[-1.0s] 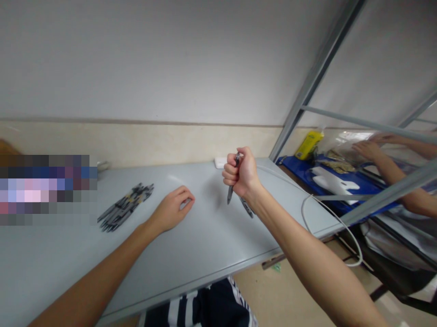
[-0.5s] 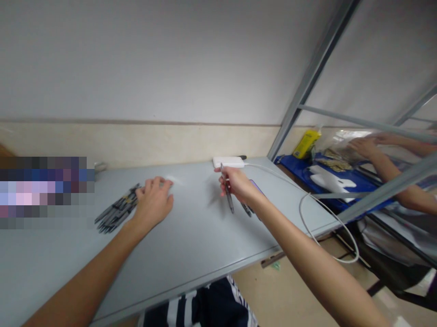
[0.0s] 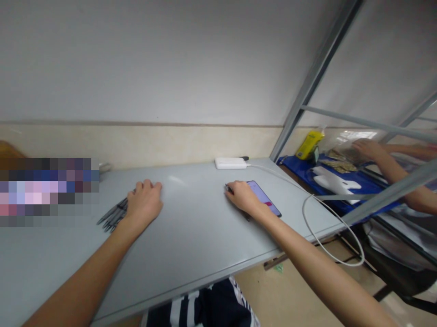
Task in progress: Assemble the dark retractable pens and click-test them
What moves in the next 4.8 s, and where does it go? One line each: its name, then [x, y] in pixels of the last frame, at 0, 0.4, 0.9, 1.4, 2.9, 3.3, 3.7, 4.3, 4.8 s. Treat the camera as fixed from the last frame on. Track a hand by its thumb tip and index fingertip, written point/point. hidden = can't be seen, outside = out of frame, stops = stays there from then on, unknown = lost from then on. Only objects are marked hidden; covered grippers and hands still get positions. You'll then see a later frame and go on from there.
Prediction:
dark retractable pen with grey grip: hidden hidden hidden [158, 190] [204, 209] [208, 191] [209, 191] [208, 201] [208, 206]
left hand: [153, 196]/[158, 188] [153, 191]/[155, 188] [154, 190]/[155, 190] [160, 191]/[158, 193] [209, 212]/[208, 205] [197, 197]/[196, 193] [194, 195]/[193, 192] [198, 201]/[199, 199] [200, 205]/[194, 209]
right hand: [228, 192]/[229, 194] [231, 192]/[227, 191] [233, 192]/[232, 185] [233, 191]/[233, 176] [209, 214]/[205, 213] [229, 189]/[227, 196] [242, 178]/[229, 195] [218, 201]/[219, 215] [217, 202]/[220, 215]

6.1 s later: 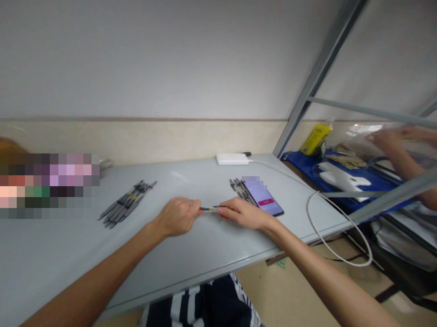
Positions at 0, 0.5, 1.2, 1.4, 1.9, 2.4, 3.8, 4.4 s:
dark retractable pen with grey grip: [210, 209] [214, 218] [211, 216] [210, 212] [206, 202] [199, 193] [199, 182] [199, 183]
left hand: [203, 209]/[196, 213] [207, 215]/[197, 216] [207, 214]/[201, 217] [208, 213]/[202, 216] [207, 205]/[204, 215] [193, 189]/[191, 202] [184, 183]/[181, 185] [179, 178]/[174, 195]
right hand: [217, 211]/[226, 222] [216, 229]/[225, 237] [207, 223]/[214, 226] [210, 215]/[215, 217] [212, 200]/[213, 201] [206, 193]/[208, 191] [210, 183]/[210, 179] [213, 183]/[214, 178]

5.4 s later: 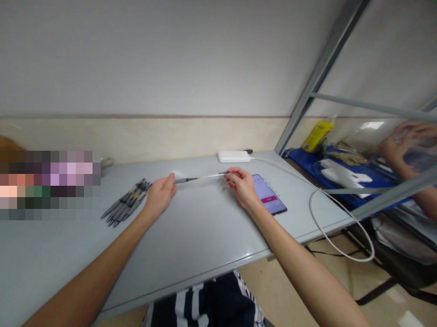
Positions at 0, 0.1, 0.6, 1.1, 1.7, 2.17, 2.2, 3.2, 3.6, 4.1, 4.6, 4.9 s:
dark retractable pen with grey grip: [200, 177] [200, 177] [200, 179] [203, 182] [205, 182] [205, 180] [205, 180] [207, 184] [211, 184] [213, 188] [210, 185] [211, 183]
left hand: [175, 174]/[171, 192] [176, 174]/[171, 192] [176, 175]/[172, 193] [183, 177]/[182, 191] [188, 181]/[185, 181] [189, 181]/[185, 182] [189, 181]/[185, 182] [191, 184]/[187, 184] [195, 186]/[192, 186] [196, 189]/[194, 190] [198, 189]/[197, 191] [201, 187]/[201, 191]
right hand: [226, 175]/[228, 171] [227, 174]/[228, 171] [224, 176]/[226, 173] [214, 183]/[216, 183] [216, 177]/[212, 186] [216, 180]/[213, 178] [214, 182]/[213, 177] [215, 179]/[217, 191] [219, 175]/[218, 180] [218, 179]/[218, 179] [220, 173]/[222, 179] [220, 173]/[221, 176]

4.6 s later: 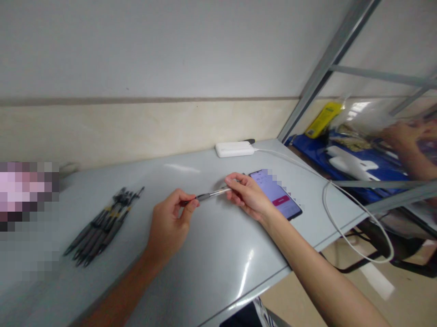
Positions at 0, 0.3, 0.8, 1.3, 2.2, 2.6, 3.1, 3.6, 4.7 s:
dark retractable pen with grey grip: [212, 193] [213, 191] [210, 191] [211, 195] [233, 197] [242, 194] [242, 193] [247, 188] [238, 181]
left hand: [198, 200]/[196, 202] [202, 198]/[201, 202] [198, 200]/[195, 202] [207, 206]/[207, 205] [175, 191]/[173, 200] [173, 190]/[171, 200] [171, 190]/[169, 200] [170, 190]/[168, 198] [175, 195]/[177, 197]
right hand: [225, 178]/[227, 183] [225, 178]/[226, 179] [222, 183]/[220, 182] [228, 169]/[224, 173] [247, 141]/[249, 169] [258, 136]/[257, 166] [255, 150]/[260, 171] [250, 143]/[245, 166] [240, 183]/[240, 179]

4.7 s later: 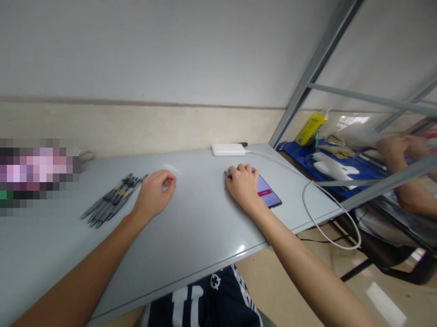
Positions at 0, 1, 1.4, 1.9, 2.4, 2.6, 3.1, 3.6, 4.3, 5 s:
dark retractable pen with grey grip: [227, 174] [235, 187] [235, 187] [235, 187] [235, 187] [235, 187] [235, 187] [235, 187] [235, 187] hidden
dark retractable pen with grey grip: hidden [142, 193] [187, 192] [202, 184] [205, 179] [205, 182] [196, 200] [194, 197] [194, 198] [203, 187]
left hand: [173, 180]/[175, 183] [163, 188]/[175, 182] [198, 194]/[207, 197] [191, 189]/[191, 186] [189, 184]/[188, 178] [190, 186]/[188, 180] [189, 193]/[184, 200] [188, 195]/[184, 200] [186, 197]/[181, 206] [184, 179]/[174, 196]
right hand: [230, 177]/[230, 174] [206, 196]/[202, 194] [204, 195]/[200, 193] [214, 185]/[215, 181] [220, 182]/[220, 175] [218, 183]/[217, 180] [199, 205]/[202, 216] [201, 201]/[199, 198] [207, 202]/[199, 198] [217, 187]/[214, 191]

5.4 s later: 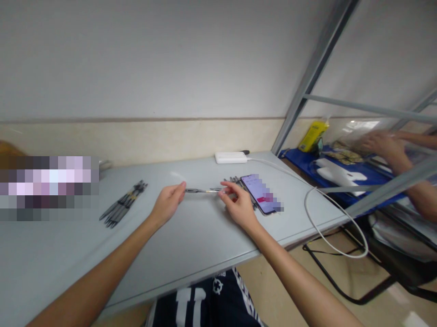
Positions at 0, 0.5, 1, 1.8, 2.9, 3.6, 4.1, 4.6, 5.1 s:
left hand: [186, 183]/[177, 199] [185, 181]/[176, 198] [183, 180]/[174, 200] [177, 178]/[170, 198] [177, 178]/[170, 198] [180, 179]/[176, 200] [183, 179]/[178, 198] [185, 182]/[186, 192] [188, 185]/[188, 195]
right hand: [219, 193]/[219, 187] [222, 190]/[218, 195] [222, 192]/[220, 188] [232, 184]/[233, 181] [232, 184]/[232, 181] [225, 188]/[226, 184] [222, 191]/[222, 187] [219, 191]/[219, 201] [217, 195]/[217, 191]

